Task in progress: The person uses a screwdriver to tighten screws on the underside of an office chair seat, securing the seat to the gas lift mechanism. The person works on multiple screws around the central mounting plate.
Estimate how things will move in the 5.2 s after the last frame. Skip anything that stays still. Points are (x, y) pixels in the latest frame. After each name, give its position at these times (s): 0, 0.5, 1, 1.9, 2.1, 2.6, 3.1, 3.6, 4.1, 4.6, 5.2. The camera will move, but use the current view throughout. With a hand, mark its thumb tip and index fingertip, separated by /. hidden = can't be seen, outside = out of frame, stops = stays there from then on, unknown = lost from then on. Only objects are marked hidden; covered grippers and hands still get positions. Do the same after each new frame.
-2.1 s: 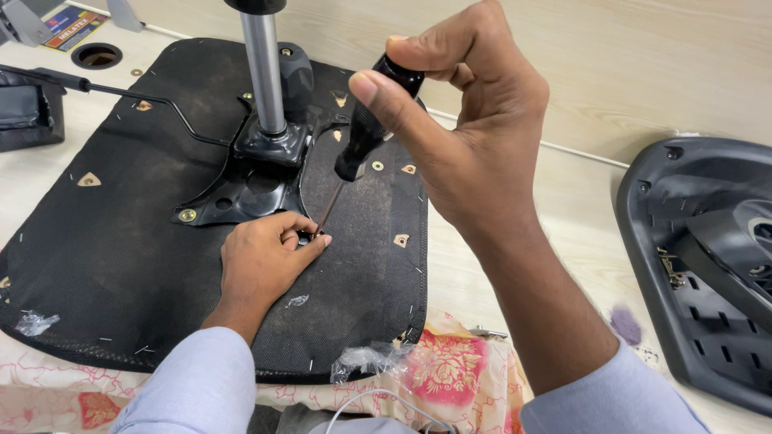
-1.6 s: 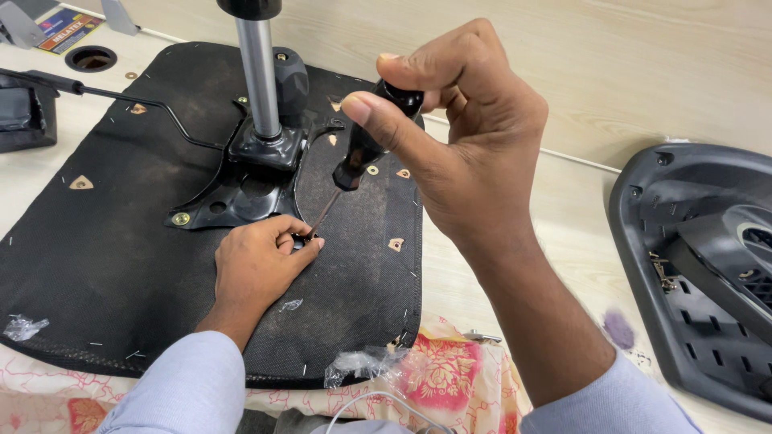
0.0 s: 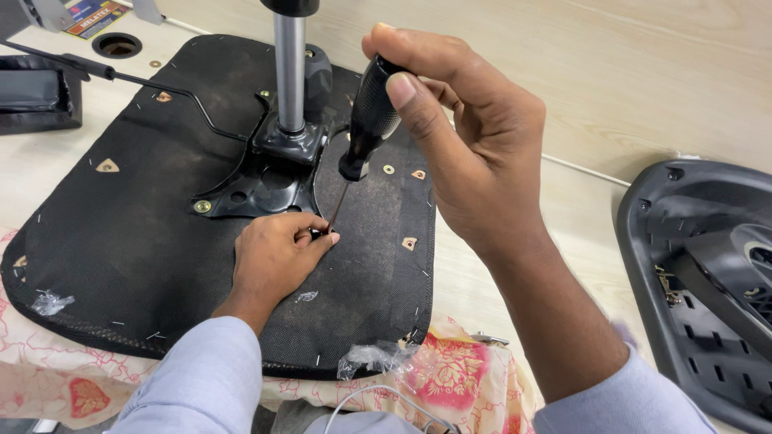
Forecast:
black-handled screwdriver: (362, 142) (347, 140) (346, 125) (381, 138) (381, 137) (382, 138) (367, 138) (372, 142) (373, 145) (384, 143) (372, 147)
right hand: (391, 90)/(381, 53) (364, 101)/(355, 49) (361, 84)/(355, 31) (382, 94)/(390, 49) (401, 93)/(397, 56) (408, 88)/(403, 50) (394, 96)/(391, 55) (389, 99)/(393, 63) (393, 113)/(405, 87) (412, 114)/(416, 66) (370, 110)/(380, 52)

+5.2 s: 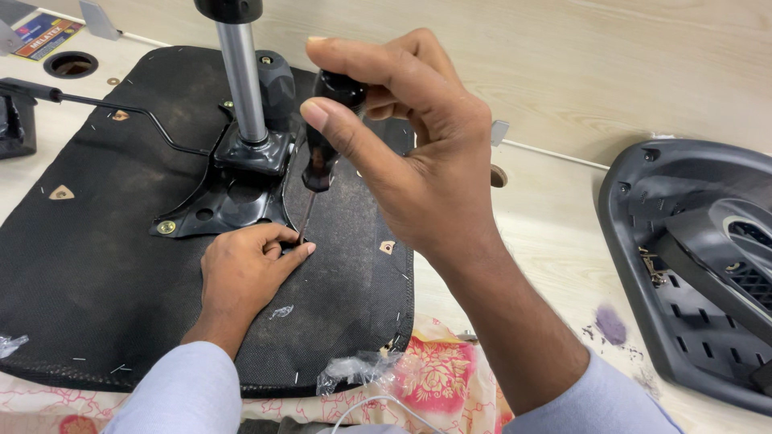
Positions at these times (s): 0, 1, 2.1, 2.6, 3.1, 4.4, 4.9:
black-handled screwdriver: (323, 154) (334, 140) (314, 142) (316, 149) (330, 146) (310, 155) (334, 142)
right hand: (318, 115)/(321, 53) (339, 83)/(338, 31) (310, 98)/(305, 25) (325, 114)/(313, 35) (324, 93)/(325, 44) (305, 123)/(292, 54) (341, 100)/(338, 25)

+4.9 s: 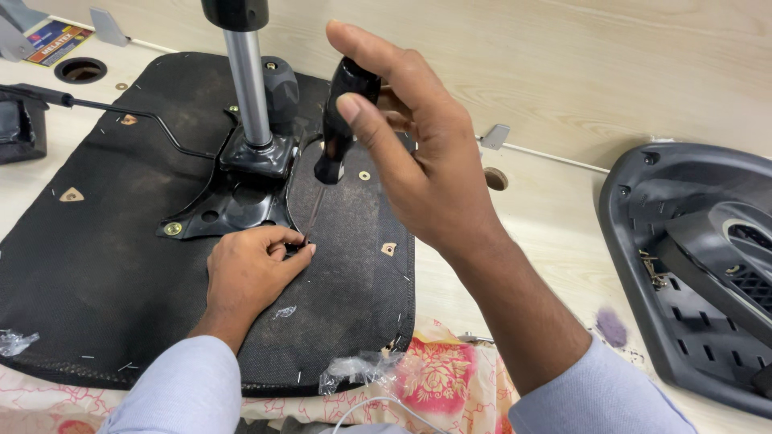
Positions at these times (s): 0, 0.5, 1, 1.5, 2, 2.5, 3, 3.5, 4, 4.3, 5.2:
black-handled screwdriver: (335, 145) (337, 149) (326, 159) (321, 154) (340, 145) (335, 156) (334, 153) (311, 153) (331, 158) (331, 152) (307, 167)
right hand: (342, 105)/(339, 34) (347, 101)/(348, 37) (338, 106)/(326, 62) (334, 99)/(313, 62) (359, 95)/(346, 37) (335, 107)/(333, 53) (340, 111)/(336, 48) (306, 106)/(304, 47) (322, 115)/(327, 56) (333, 96)/(326, 35) (280, 114)/(288, 63)

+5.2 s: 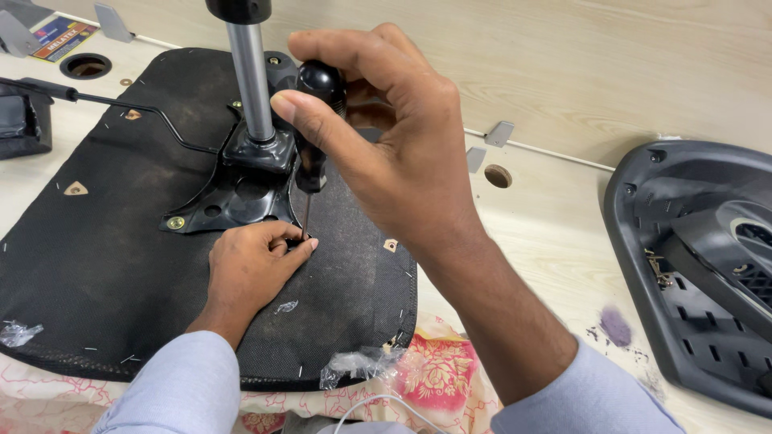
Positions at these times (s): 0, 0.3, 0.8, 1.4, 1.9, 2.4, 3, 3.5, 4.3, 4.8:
black-handled screwdriver: (312, 157) (313, 160) (345, 153) (346, 148) (355, 132) (365, 136) (356, 115) (348, 114) (325, 155) (319, 156)
left hand: (311, 247)/(299, 242) (313, 248)/(300, 240) (314, 248)/(300, 240) (384, 152)/(342, 121) (384, 140)/(369, 123) (418, 138)/(375, 115) (405, 101)/(382, 100) (401, 97)/(387, 123) (302, 246)/(297, 227) (307, 247)/(298, 234)
right hand: (286, 102)/(295, 50) (290, 97)/(286, 70) (324, 50)/(289, 76) (344, 17)/(319, 97) (398, 61)/(326, 109) (387, 100)/(348, 110) (330, 41)/(318, 74) (322, 46)/(313, 77) (294, 94)/(337, 123) (293, 101)/(326, 119)

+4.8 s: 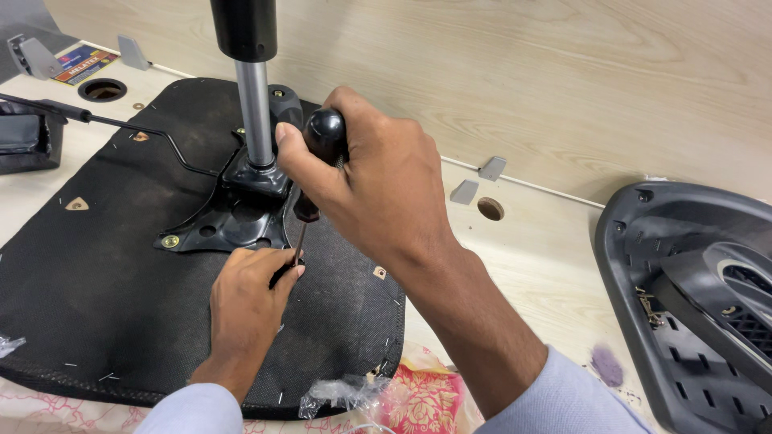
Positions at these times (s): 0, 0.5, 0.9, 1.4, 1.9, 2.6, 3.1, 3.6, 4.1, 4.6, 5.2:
black-handled screwdriver: (312, 182) (306, 183) (305, 184) (317, 169) (328, 147) (298, 156) (303, 151) (306, 136) (308, 150) (286, 141) (281, 134)
left hand: (302, 267)/(293, 254) (304, 265)/(298, 254) (307, 266)/(301, 253) (359, 160)/(340, 152) (363, 148)/(350, 183) (334, 184)/(326, 174) (353, 156)/(344, 157) (354, 154)/(340, 173) (343, 169)/(344, 174) (336, 166)/(322, 165) (329, 154)/(322, 166)
right hand: (290, 132)/(321, 148) (279, 139)/(309, 154) (269, 133)/(304, 156) (268, 124)/(314, 148) (277, 125)/(330, 157) (257, 150)/(282, 159) (278, 155)/(276, 99) (268, 144)/(286, 121) (266, 136)/(284, 127) (235, 147)/(258, 129) (226, 132)/(256, 129)

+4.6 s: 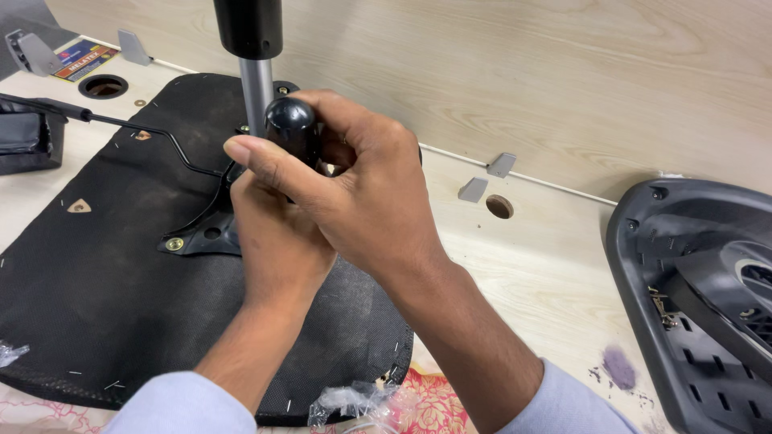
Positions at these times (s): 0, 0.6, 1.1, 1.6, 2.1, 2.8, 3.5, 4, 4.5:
black-handled screwdriver: (293, 145) (289, 137) (302, 145) (386, 200) (446, 263) (436, 258) (441, 256) (485, 248) (479, 253)
small brass screw: (309, 273) (305, 268) (303, 278) hidden hidden hidden hidden hidden (293, 274)
left hand: (345, 170)/(330, 169) (338, 156)/(330, 169) (341, 175)/(334, 191) (415, 226)/(400, 168) (453, 199)/(451, 180) (431, 219)/(437, 214) (445, 234)/(444, 221) (386, 169)/(387, 162) (340, 114)/(344, 117)
right hand: (241, 154)/(264, 132) (231, 140)/(262, 134) (261, 153)/(285, 133) (408, 125)/(406, 157) (485, 142)/(485, 173) (469, 167)/(468, 194) (481, 166)/(474, 193) (533, 173)/(526, 198) (513, 188)/(500, 197)

